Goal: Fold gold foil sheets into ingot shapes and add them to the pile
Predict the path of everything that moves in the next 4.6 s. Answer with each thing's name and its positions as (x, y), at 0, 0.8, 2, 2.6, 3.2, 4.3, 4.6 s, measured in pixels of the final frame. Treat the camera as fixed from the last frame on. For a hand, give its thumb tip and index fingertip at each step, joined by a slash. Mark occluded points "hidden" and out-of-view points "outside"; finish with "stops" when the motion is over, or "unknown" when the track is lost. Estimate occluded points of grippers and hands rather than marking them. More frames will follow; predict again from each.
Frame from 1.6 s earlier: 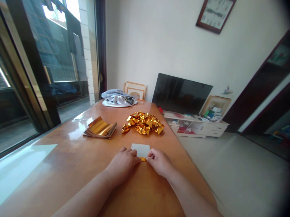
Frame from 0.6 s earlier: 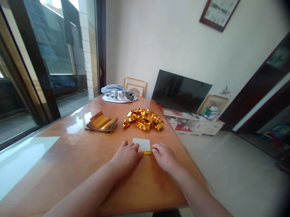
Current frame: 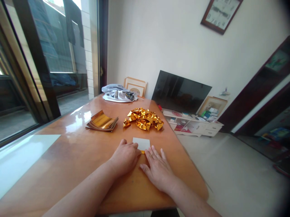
gold foil sheet: (141, 146) (141, 146) (140, 146) (140, 146) (141, 146) (147, 144) (153, 166)
left hand: (139, 155)/(137, 158) (141, 156)/(139, 158) (127, 148)/(130, 152) (132, 149)/(130, 150) (134, 149)/(135, 152) (142, 146)/(139, 149) (153, 155)/(150, 156)
right hand: (142, 164)/(146, 151) (149, 158)/(146, 145) (128, 165)/(133, 152) (134, 165)/(139, 153) (147, 157)/(147, 154) (152, 150)/(151, 150) (164, 159)/(160, 161)

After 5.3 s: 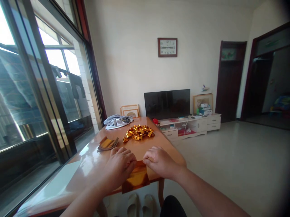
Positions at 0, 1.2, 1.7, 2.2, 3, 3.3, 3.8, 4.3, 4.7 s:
gold foil sheet: (136, 176) (141, 169) (135, 163) (139, 169) (140, 169) (139, 170) (137, 168) (139, 165) (139, 161)
left hand: (136, 160)/(134, 165) (126, 170)/(127, 174) (137, 166)/(137, 166) (135, 163)/(137, 163) (136, 162)/(140, 160) (135, 161)/(139, 159) (128, 162)/(130, 162) (139, 168)/(136, 168) (137, 162)/(135, 170)
right hand: (145, 160)/(145, 163) (149, 159)/(150, 163) (136, 176)/(137, 175) (147, 170)/(143, 156) (150, 169)/(145, 169) (149, 169)/(145, 169) (149, 168)/(145, 168) (145, 166)/(145, 165) (145, 159)/(146, 163)

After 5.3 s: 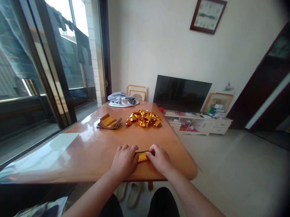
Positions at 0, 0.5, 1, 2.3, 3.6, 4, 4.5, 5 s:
left hand: (137, 154)/(138, 151) (137, 154)/(137, 156) (135, 156)/(137, 157) (137, 162)/(139, 163) (141, 169)/(142, 162) (143, 167)/(142, 161) (139, 164)/(141, 163) (139, 164)/(143, 162)
right hand: (149, 153)/(151, 153) (145, 161)/(144, 157) (146, 162)/(144, 156) (146, 162)/(145, 157) (147, 162)/(145, 156) (147, 162)/(146, 156) (147, 161)/(146, 155) (144, 166)/(143, 155)

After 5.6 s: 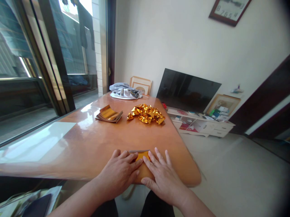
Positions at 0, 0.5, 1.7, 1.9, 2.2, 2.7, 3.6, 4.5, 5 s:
gold foil sheet: (141, 157) (142, 157) (141, 158) (141, 158) (140, 157) (140, 157) (134, 156) (134, 154) (135, 153)
left hand: (140, 171)/(145, 161) (142, 176)/(145, 163) (131, 180)/(139, 167) (129, 179)/(134, 169) (125, 170)/(129, 169) (128, 161)/(134, 163) (124, 159)/(131, 155) (123, 157)/(131, 150) (130, 159)/(131, 162)
right hand: (143, 181)/(144, 158) (150, 174)/(153, 157) (144, 176)/(147, 160) (144, 176)/(147, 160) (144, 177)/(147, 160) (146, 171)/(146, 161) (135, 161)/(135, 164) (141, 154)/(140, 159) (141, 154)/(141, 158)

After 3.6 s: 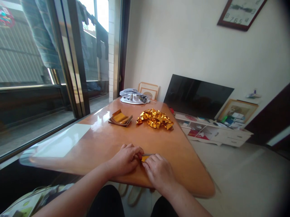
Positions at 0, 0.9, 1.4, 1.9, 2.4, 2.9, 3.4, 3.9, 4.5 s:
gold foil sheet: (145, 159) (145, 157) (146, 156) (146, 156) (145, 156) (145, 156) (146, 156) (148, 159) (151, 159)
left hand: (135, 160)/(142, 157) (134, 159)/(142, 153) (141, 161)/(142, 164) (142, 163)/(144, 164) (142, 165)/(143, 166) (141, 165)/(143, 166) (144, 167)/(149, 164) (144, 167)/(145, 167) (144, 167)/(146, 167)
right hand: (146, 164)/(146, 166) (151, 158)/(151, 162) (151, 158)/(151, 162) (151, 158)/(151, 162) (152, 158)/(151, 162) (152, 159)/(151, 161) (151, 159)/(151, 162) (154, 158)/(152, 159) (153, 172)/(149, 166)

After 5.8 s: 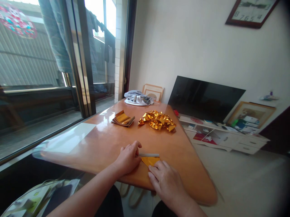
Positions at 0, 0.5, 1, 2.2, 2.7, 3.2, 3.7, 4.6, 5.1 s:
left hand: (137, 157)/(140, 149) (134, 154)/(138, 147) (148, 161)/(149, 164) (150, 162)/(149, 163) (150, 163)/(149, 163) (150, 163)/(150, 163) (148, 162)/(150, 164) stops
right hand: (152, 173)/(149, 170) (152, 173)/(149, 171) (156, 174)/(152, 172) (162, 163)/(158, 163) (159, 159)/(159, 161) (153, 158)/(156, 158) (153, 158)/(158, 157) (157, 157)/(161, 153) (165, 149)/(166, 152)

